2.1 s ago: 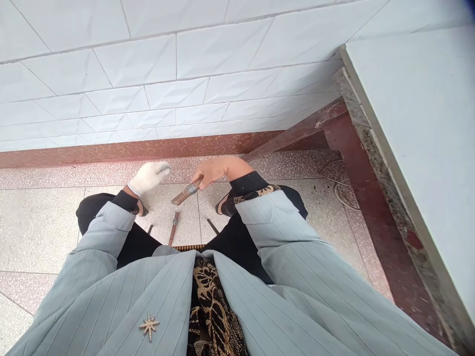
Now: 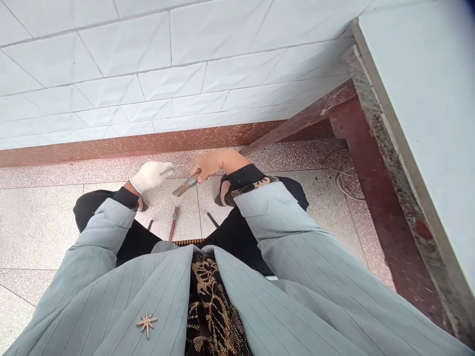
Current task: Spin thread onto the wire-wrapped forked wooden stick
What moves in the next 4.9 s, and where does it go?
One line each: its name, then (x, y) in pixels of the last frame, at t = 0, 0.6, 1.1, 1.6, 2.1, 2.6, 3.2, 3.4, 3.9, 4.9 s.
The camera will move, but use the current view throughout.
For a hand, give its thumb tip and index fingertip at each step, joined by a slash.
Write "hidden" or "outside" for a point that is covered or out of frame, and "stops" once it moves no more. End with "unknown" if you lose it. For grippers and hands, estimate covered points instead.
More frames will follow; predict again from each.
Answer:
wire-wrapped forked wooden stick: (192, 181) (190, 144) (191, 178) (187, 146) (186, 151) (192, 165) (187, 143) (190, 147) (186, 154) (189, 179)
left hand: (172, 171)/(170, 175) (177, 173)/(175, 179) (167, 165)/(168, 170) (178, 176)/(178, 180) (171, 166)/(171, 171) (174, 172)/(174, 177) (178, 174)/(179, 178) (178, 176)/(178, 181) (169, 164)/(170, 168) (173, 171)/(173, 176)
right hand: (197, 184)/(193, 182) (192, 151)/(190, 147) (198, 184)/(189, 183) (191, 153)/(188, 150) (188, 161)/(178, 156) (197, 168)/(191, 168) (187, 149)/(182, 143) (193, 155)/(190, 150) (189, 162)/(178, 157) (195, 180)/(187, 180)

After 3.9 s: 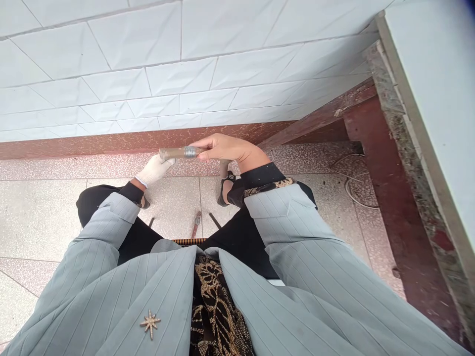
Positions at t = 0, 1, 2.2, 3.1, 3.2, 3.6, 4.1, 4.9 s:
wire-wrapped forked wooden stick: (192, 152) (194, 177) (194, 170) (196, 185) (194, 177) (199, 136) (196, 176) (195, 152)
left hand: (174, 161)/(175, 165) (178, 169)/(177, 174) (172, 162)/(172, 167) (176, 167)/(175, 171) (175, 165)/(175, 170) (185, 175)/(186, 179) (172, 163)/(172, 167) (182, 176)/(182, 180)
right hand: (194, 161)/(183, 155) (200, 179)/(191, 178) (201, 175)/(189, 174) (206, 187)/(198, 187) (200, 179)/(191, 177) (197, 144)/(196, 140) (202, 178)/(195, 177) (201, 157)/(198, 154)

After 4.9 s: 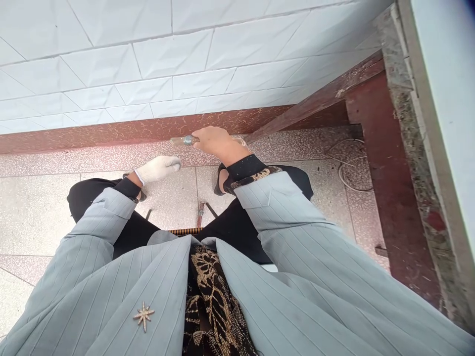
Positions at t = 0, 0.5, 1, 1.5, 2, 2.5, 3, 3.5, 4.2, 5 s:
wire-wrapped forked wooden stick: (190, 140) (189, 128) (189, 145) (189, 128) (191, 138) (189, 128) (191, 139) (188, 150) (184, 136) (181, 123)
left hand: (176, 166)/(177, 170) (169, 150)/(169, 156) (176, 164)/(175, 170) (170, 152)/(170, 157) (178, 166)/(178, 170) (167, 151)/(168, 156) (178, 166)/(177, 171) (166, 153)/(168, 157) (166, 155)/(168, 157) (170, 167)/(171, 170)
right hand: (196, 146)/(193, 143) (184, 137)/(178, 133) (194, 150)/(190, 148) (185, 135)/(178, 132) (198, 143)/(195, 141) (184, 143)/(176, 138) (198, 144)/(193, 140) (193, 159)/(179, 154) unknown

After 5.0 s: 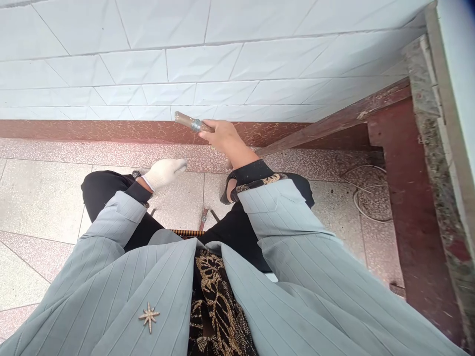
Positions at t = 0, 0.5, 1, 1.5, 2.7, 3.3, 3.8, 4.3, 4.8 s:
wire-wrapped forked wooden stick: (199, 126) (200, 127) (202, 130) (200, 146) (193, 170) (200, 134) stops
left hand: (183, 167)/(183, 170) (171, 156)/(174, 158) (181, 163)/(183, 168) (180, 167)/(179, 168) (176, 160)/(179, 162) (184, 166)/(186, 170) (180, 163)/(182, 166) stops

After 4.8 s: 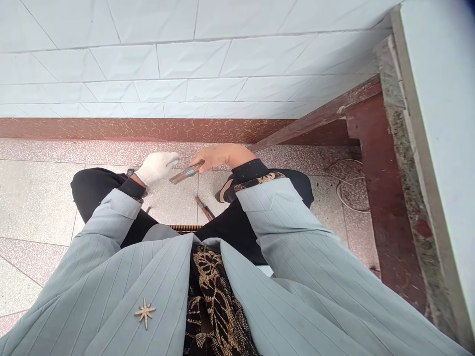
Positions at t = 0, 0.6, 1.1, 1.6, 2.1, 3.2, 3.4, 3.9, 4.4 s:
wire-wrapped forked wooden stick: (193, 129) (195, 126) (186, 170) (202, 117) (192, 172) (193, 165) (189, 172) (194, 123) (190, 174)

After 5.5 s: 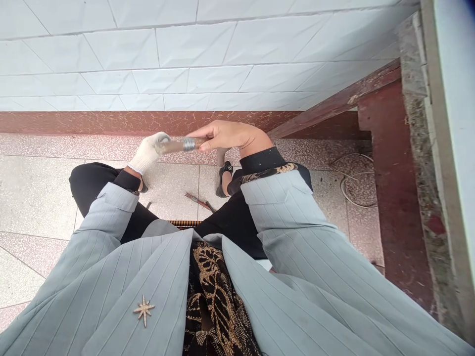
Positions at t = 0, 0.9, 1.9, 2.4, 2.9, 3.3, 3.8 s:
wire-wrapped forked wooden stick: (191, 144) hidden hidden (195, 122) (197, 124) (199, 125) (195, 138)
left hand: (166, 143)/(168, 148) (166, 146)/(169, 150) (173, 152)/(175, 156) (179, 152)/(180, 158) (177, 158)/(178, 161) (180, 155)/(181, 161) (183, 163)/(180, 170)

